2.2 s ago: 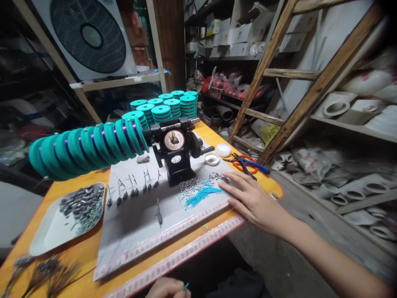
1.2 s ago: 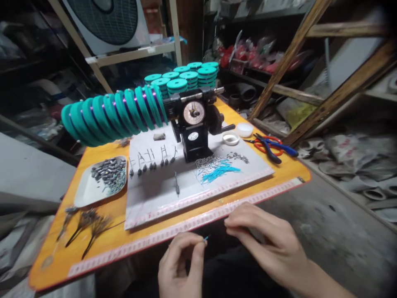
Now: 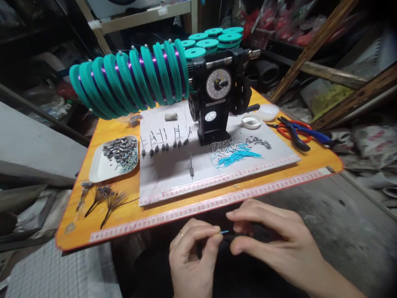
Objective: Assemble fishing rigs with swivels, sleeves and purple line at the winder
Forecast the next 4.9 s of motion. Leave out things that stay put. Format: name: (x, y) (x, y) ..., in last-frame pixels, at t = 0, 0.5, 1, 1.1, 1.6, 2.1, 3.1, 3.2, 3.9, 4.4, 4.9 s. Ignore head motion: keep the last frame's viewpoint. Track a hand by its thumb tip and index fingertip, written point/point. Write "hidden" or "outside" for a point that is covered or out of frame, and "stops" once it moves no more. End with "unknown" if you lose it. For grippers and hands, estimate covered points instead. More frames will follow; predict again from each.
small blue sleeve: (224, 233) (227, 236) (249, 215) (253, 207) (258, 198) hidden hidden hidden hidden hidden hidden
left hand: (218, 233)/(220, 236) (222, 235)/(224, 239) (240, 221)/(247, 226) (244, 212)/(253, 215) (249, 202)/(256, 208) unknown
right hand: (228, 242)/(229, 221) (230, 235)/(225, 240) (247, 220)/(251, 224) (252, 208)/(251, 208) (266, 183)/(263, 185) (266, 171)/(260, 170) (265, 187)/(261, 184) (275, 186)/(271, 182) (274, 207)/(265, 185) (284, 205)/(278, 183) (285, 208)/(279, 184)

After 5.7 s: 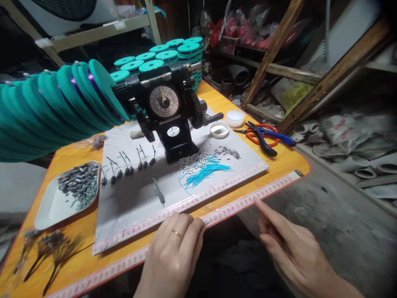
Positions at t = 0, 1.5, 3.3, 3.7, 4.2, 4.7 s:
small blue sleeve: hidden hidden hidden hidden (138, 283) (137, 294)
purple fishing line: hidden hidden (158, 195) (158, 184) (154, 198) (147, 213)
left hand: (198, 228)/(206, 227) (181, 264)/(183, 252) outside (142, 290)/outside (141, 282)/(150, 294) outside
right hand: (265, 233)/(256, 203) (186, 269)/(186, 280) outside outside (217, 297)/(203, 291) outside

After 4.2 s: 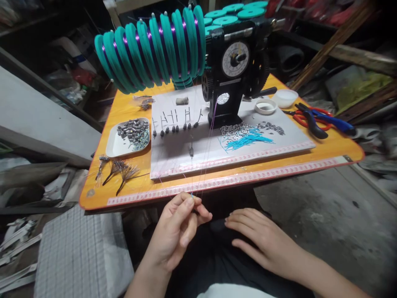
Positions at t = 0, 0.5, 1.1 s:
right hand: (238, 235)/(227, 228) (295, 282)/(278, 296) (239, 264)/(232, 278)

